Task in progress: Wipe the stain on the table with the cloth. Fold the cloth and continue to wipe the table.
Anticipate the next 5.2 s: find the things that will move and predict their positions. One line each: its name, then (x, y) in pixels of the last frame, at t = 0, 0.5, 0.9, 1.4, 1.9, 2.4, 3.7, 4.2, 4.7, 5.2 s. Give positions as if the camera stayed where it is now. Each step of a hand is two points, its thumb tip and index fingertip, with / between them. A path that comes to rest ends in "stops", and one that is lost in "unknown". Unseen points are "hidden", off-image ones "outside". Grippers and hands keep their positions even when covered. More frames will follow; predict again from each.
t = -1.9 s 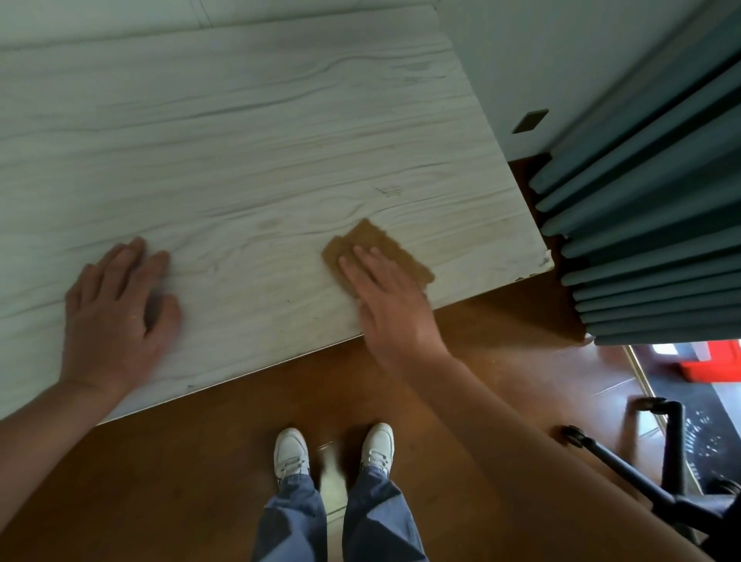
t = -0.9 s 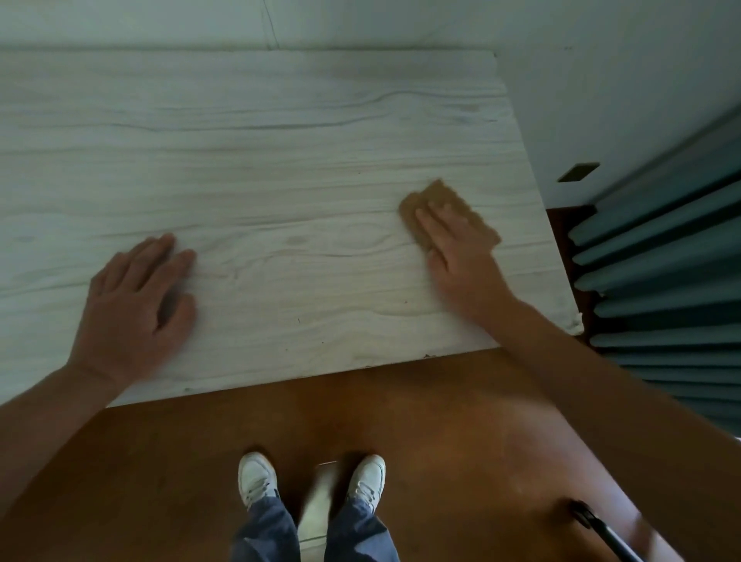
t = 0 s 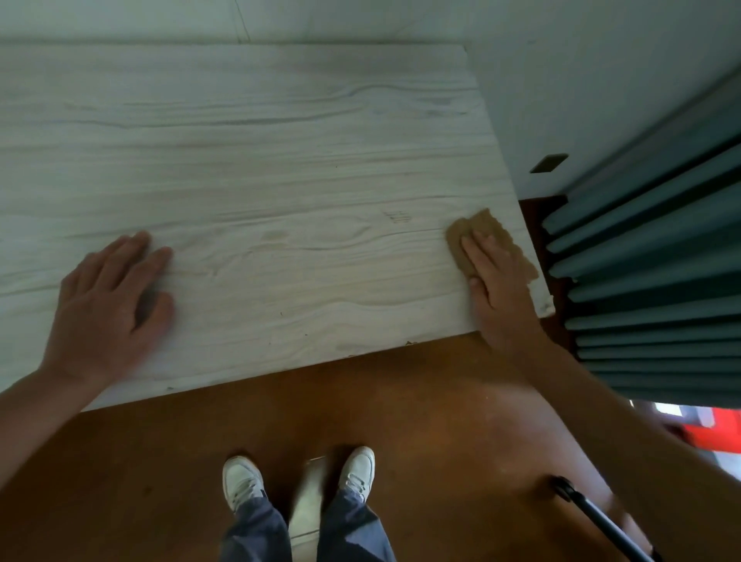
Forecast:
brown cloth: (489, 248) (433, 213) (415, 242) (498, 234) (431, 293) (212, 335) outside outside outside outside
left hand: (165, 294)/(163, 249) (166, 295)/(163, 250) (162, 295)/(161, 249) (165, 293)/(167, 251) (165, 296)/(161, 255) outside outside outside outside outside
right hand: (472, 276)/(464, 239) (428, 239)/(412, 206) (423, 274)/(400, 240) (489, 259)/(483, 224) (403, 312)/(410, 272) (177, 365)/(191, 317) outside outside outside outside

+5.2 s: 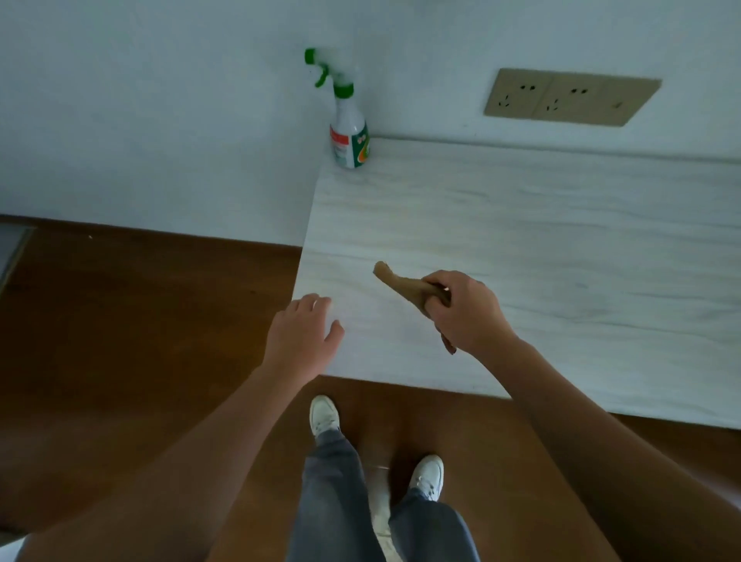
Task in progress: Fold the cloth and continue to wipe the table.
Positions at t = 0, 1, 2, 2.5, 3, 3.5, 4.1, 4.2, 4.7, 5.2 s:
brown cloth: (417, 294) (399, 203) (428, 139) (417, 196) (415, 193) (423, 183) (419, 187) (419, 189) (407, 198) (402, 198)
left hand: (339, 317)/(328, 296) (370, 199)/(363, 187) (409, 127)/(403, 121) (399, 192)/(392, 189) (390, 191)/(388, 183) (402, 188)/(398, 188) (400, 192)/(391, 197) (400, 199)/(392, 200) (368, 187)/(362, 194) (349, 215)/(339, 200)
right hand: (438, 297)/(421, 294) (423, 208)/(429, 196) (461, 136)/(464, 135) (451, 194)/(454, 193) (434, 199)/(431, 196) (424, 208)/(429, 208) (419, 206)/(423, 197) (426, 207)/(425, 200) (421, 183)/(419, 176) (409, 198)/(413, 185)

